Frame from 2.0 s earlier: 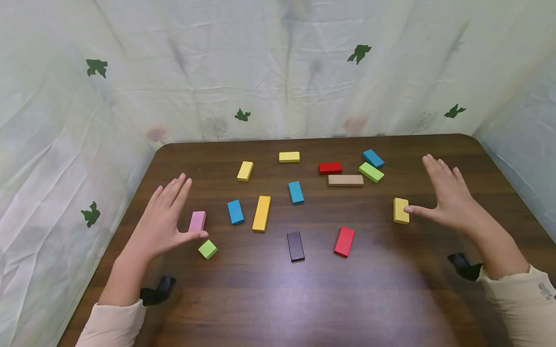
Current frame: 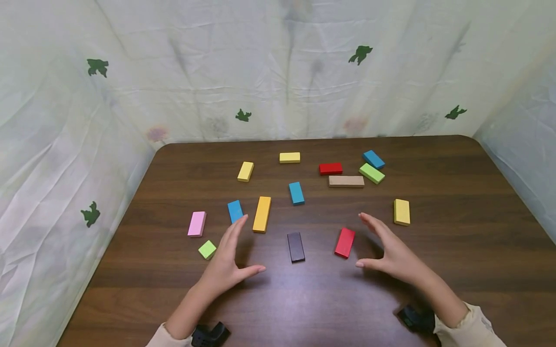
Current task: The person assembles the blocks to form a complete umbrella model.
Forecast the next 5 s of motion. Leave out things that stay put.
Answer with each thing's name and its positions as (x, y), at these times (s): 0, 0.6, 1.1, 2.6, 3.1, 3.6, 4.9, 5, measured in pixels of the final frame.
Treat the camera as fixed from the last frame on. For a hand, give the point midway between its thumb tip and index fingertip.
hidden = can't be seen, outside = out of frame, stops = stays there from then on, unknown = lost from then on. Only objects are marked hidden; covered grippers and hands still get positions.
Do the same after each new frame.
dark purple block: (296, 248) (296, 248) (296, 248) (306, 251) (314, 254) stops
red block: (345, 243) (345, 243) (345, 242) (333, 224) (320, 218) (314, 219) (313, 227) (312, 227)
left hand: (248, 242) (264, 248) (277, 247) (295, 250) (303, 253) stops
right hand: (350, 238) (338, 244) (338, 242) (326, 224) (314, 218) (308, 220) (304, 228) (303, 230)

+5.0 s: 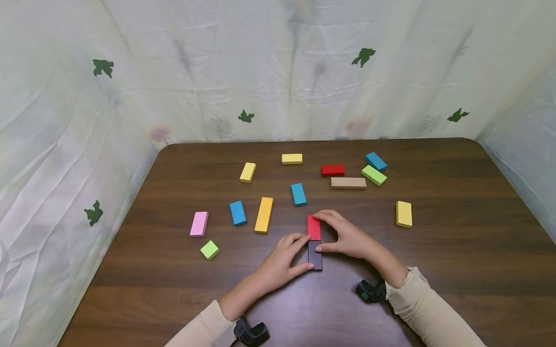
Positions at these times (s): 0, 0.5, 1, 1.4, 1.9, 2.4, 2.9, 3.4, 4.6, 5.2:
left hand: (304, 250) (305, 249) (305, 249) (306, 250) (303, 242) (293, 219) (290, 205) (287, 197) (293, 196) (296, 197)

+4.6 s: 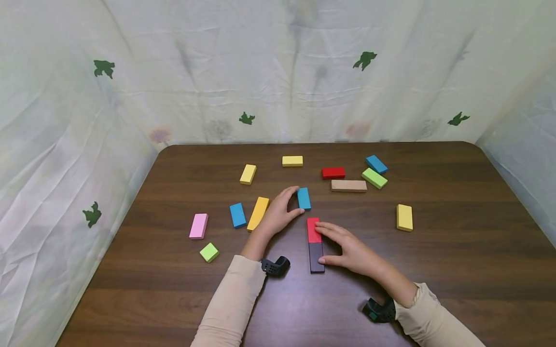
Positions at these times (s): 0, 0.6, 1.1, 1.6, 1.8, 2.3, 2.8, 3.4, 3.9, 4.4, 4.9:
teal blue block: (304, 199) (306, 201) (309, 203) (312, 206) stops
left hand: (293, 198) (296, 200) (300, 202) stops

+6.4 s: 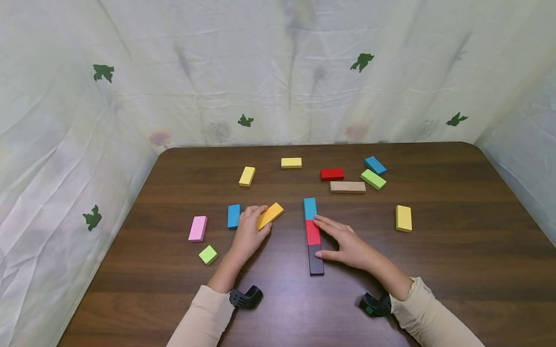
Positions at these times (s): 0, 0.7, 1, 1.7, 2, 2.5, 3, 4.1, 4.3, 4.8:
long orange-yellow block: (269, 216) (276, 206) (282, 196) (290, 190) stops
left hand: (262, 216) (269, 205) (274, 194) (284, 189) (286, 191) (287, 193) (288, 194) (297, 208) stops

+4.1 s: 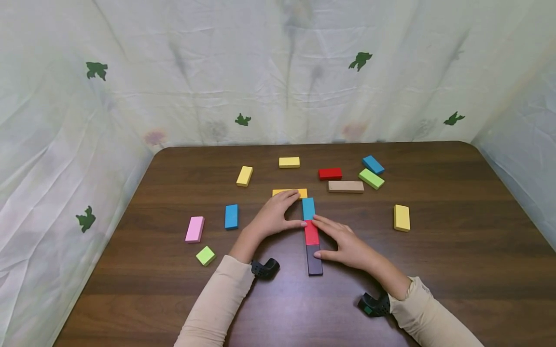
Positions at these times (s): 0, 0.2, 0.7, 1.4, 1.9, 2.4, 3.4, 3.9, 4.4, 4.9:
long tan wooden block: (346, 186) (346, 186) (346, 186) (346, 186) (346, 186) (346, 186) (345, 188) (344, 188) (338, 187) (328, 190)

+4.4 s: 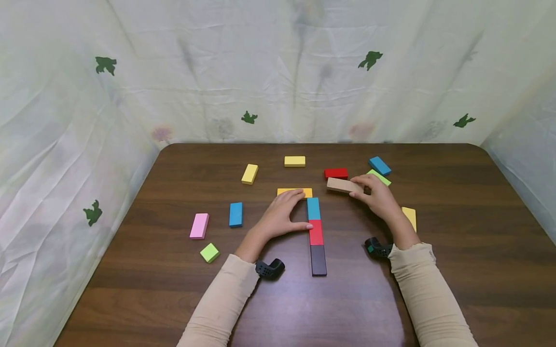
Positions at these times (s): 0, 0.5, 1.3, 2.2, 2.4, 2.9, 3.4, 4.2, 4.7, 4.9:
long tan wooden block: (344, 187) (334, 190) (330, 193) stops
right hand: (342, 187) (331, 190) (326, 192) (325, 193) unknown

